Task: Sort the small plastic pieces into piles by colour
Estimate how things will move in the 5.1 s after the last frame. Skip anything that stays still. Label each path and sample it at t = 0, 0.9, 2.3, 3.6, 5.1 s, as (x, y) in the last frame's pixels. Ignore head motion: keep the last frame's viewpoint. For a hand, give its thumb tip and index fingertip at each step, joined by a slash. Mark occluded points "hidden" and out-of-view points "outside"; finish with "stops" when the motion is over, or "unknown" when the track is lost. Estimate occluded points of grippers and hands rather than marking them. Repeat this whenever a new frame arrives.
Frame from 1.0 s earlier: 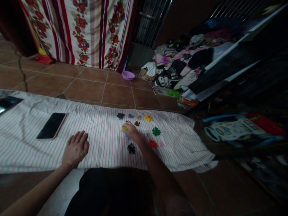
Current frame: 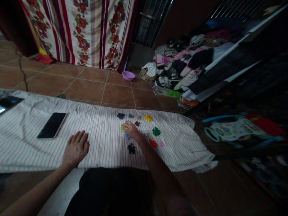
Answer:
right hand: (124, 129)/(120, 126) (126, 139)/(123, 134) (125, 137)/(122, 135) (137, 141)/(135, 141) (135, 143)/(136, 145)

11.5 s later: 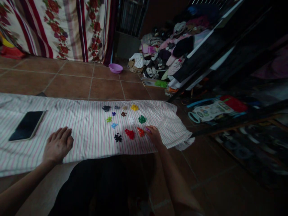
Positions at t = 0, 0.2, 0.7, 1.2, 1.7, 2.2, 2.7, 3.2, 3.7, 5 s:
right hand: (146, 130)/(144, 128) (146, 130)/(144, 128) (134, 131)/(131, 131) (126, 133)/(124, 133) (126, 133)/(125, 134) (125, 132)/(124, 134) (125, 133)/(122, 133) (120, 140)/(116, 137) (113, 136)/(114, 132) (112, 136)/(113, 135)

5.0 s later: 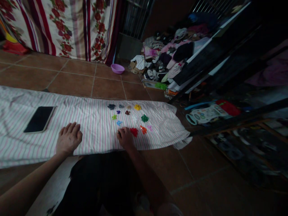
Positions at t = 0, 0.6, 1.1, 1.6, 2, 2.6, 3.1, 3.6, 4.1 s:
right hand: (117, 133)/(118, 132) (117, 133)/(117, 133) (116, 133)/(117, 134) (115, 132)/(116, 133) (120, 130)/(117, 130) (128, 114)/(126, 113) (125, 112)/(126, 111) (125, 112)/(125, 111) (126, 115)/(125, 115)

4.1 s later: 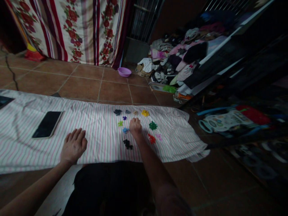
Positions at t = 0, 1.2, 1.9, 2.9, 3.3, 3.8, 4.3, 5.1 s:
right hand: (132, 121)/(131, 121) (136, 126)/(131, 125) (131, 131)/(128, 126) (132, 129)/(130, 125) (133, 132)/(132, 125) (135, 131)/(133, 125) (133, 130)/(132, 124) (130, 128)/(128, 127)

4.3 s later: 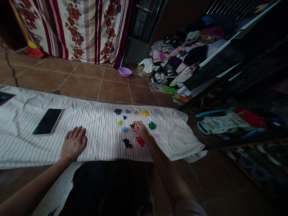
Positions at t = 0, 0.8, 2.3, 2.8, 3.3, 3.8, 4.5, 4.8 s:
right hand: (133, 129)/(131, 124) (130, 127)/(128, 127) (123, 132)/(125, 128) (122, 131)/(121, 129) (123, 130)/(121, 126) (130, 127)/(126, 124) (137, 120)/(133, 119) (136, 119)/(131, 117)

